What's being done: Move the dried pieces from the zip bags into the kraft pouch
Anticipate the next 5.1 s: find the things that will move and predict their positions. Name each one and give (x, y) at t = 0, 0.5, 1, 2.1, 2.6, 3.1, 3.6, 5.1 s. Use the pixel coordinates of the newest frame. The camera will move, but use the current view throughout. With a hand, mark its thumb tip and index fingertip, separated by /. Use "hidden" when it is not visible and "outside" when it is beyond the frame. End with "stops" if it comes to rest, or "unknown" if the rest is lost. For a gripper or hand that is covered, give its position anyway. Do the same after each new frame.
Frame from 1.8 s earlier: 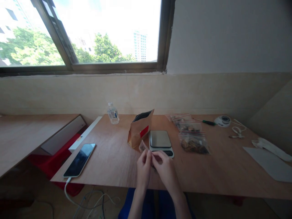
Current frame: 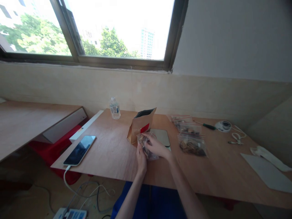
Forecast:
handful of brown dried pieces: hidden hidden (149, 145) (155, 107) hidden hidden hidden hidden
left hand: (140, 144)/(142, 140) (141, 145)/(144, 142) (140, 145)/(143, 141) (139, 145)/(143, 143) (139, 144)/(145, 142) (139, 145)/(144, 143) (138, 146)/(144, 143) (138, 145)/(145, 146)
right hand: (146, 142)/(141, 135) (144, 145)/(144, 141) (145, 148)/(142, 144) (149, 110)/(152, 105) (146, 116)/(142, 116) (154, 126)/(149, 126) (151, 150)/(142, 147) (150, 153)/(143, 145)

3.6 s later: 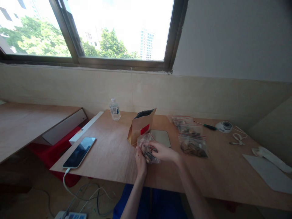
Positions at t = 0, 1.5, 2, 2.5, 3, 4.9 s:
handful of brown dried pieces: hidden (154, 150) (154, 150) (154, 149) (159, 132) hidden
right hand: (152, 152)/(143, 149) (151, 155)/(144, 147) (148, 159)/(146, 155) (147, 156)/(142, 148) (158, 136)/(154, 127) (144, 117)/(143, 118)

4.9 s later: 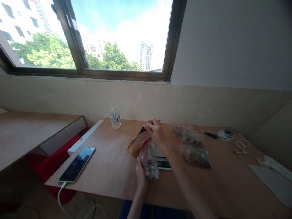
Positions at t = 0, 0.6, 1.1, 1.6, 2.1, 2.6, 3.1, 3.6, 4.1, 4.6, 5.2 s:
handful of brown dried pieces: hidden hidden hidden hidden (156, 156) (155, 155) (155, 155) (164, 146) (151, 117) hidden hidden
right hand: (145, 126)/(144, 127) (157, 150)/(154, 151) (156, 151)/(154, 141) (151, 158)/(148, 152) (149, 159)/(149, 150) (149, 157)/(149, 152) (149, 153)/(150, 152) (161, 143)/(161, 143) (147, 117)/(147, 116) (143, 121)/(142, 123) (147, 121)/(143, 125)

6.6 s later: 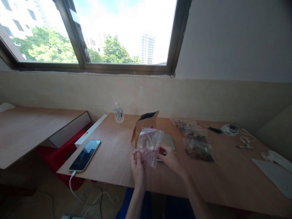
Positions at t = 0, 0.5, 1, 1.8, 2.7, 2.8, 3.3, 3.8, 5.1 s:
clear zip bag: (150, 146) (138, 148) (155, 151) (134, 163) (127, 155) (127, 155) (123, 156) stops
clear zip bag: (199, 150) (199, 150) (199, 150) (199, 150) (199, 152) (200, 153) (173, 155) (154, 158) (158, 162)
left hand: (139, 153)/(139, 152) (129, 155)/(129, 154) (144, 157)/(143, 155) (131, 153)/(128, 157) (133, 155)/(131, 146) (133, 154)/(130, 146) (163, 157)/(168, 161) (155, 152)/(159, 160) (157, 155)/(159, 161)
right hand: (154, 151)/(154, 151) (148, 115)/(149, 113) (162, 143)/(159, 145) (168, 149)/(164, 151) (201, 145)/(200, 145) (203, 145)/(202, 147) (174, 146)/(172, 149) (158, 155)/(156, 159) (158, 154)/(158, 157)

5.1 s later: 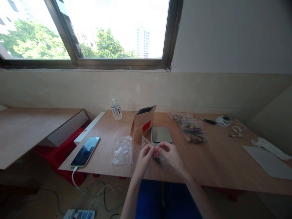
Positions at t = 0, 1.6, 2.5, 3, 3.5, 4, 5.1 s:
clear zip bag: (155, 152) (146, 140) (148, 142) stops
handful of brown dried pieces: hidden hidden (150, 141) (154, 138) (155, 138) (159, 131) hidden
left hand: (155, 147)/(157, 152) (141, 144)/(140, 138) (141, 143)/(142, 137) (142, 143)/(145, 137) (141, 143)/(145, 138) stops
right hand: (156, 146)/(156, 149) (152, 140)/(147, 136) (144, 144)/(141, 138) (149, 139)/(147, 136) (152, 140)/(149, 136) (156, 133)/(154, 131) (145, 112)/(141, 110)

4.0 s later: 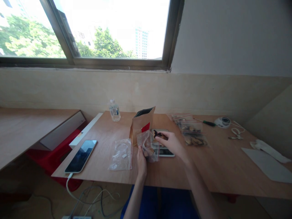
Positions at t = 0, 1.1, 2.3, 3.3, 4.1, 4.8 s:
clear zip bag: (148, 147) (148, 147) (147, 146) (153, 146) stops
left hand: (140, 147)/(144, 142) (140, 147)/(145, 143) (140, 146)/(145, 141) (151, 152)/(149, 142) (150, 149)/(149, 148) (150, 150)/(149, 147)
right hand: (156, 136)/(154, 134) (145, 114)/(141, 112) (142, 103)/(139, 102) (154, 147)/(155, 144) (151, 146)/(149, 143) (150, 148)/(150, 143)

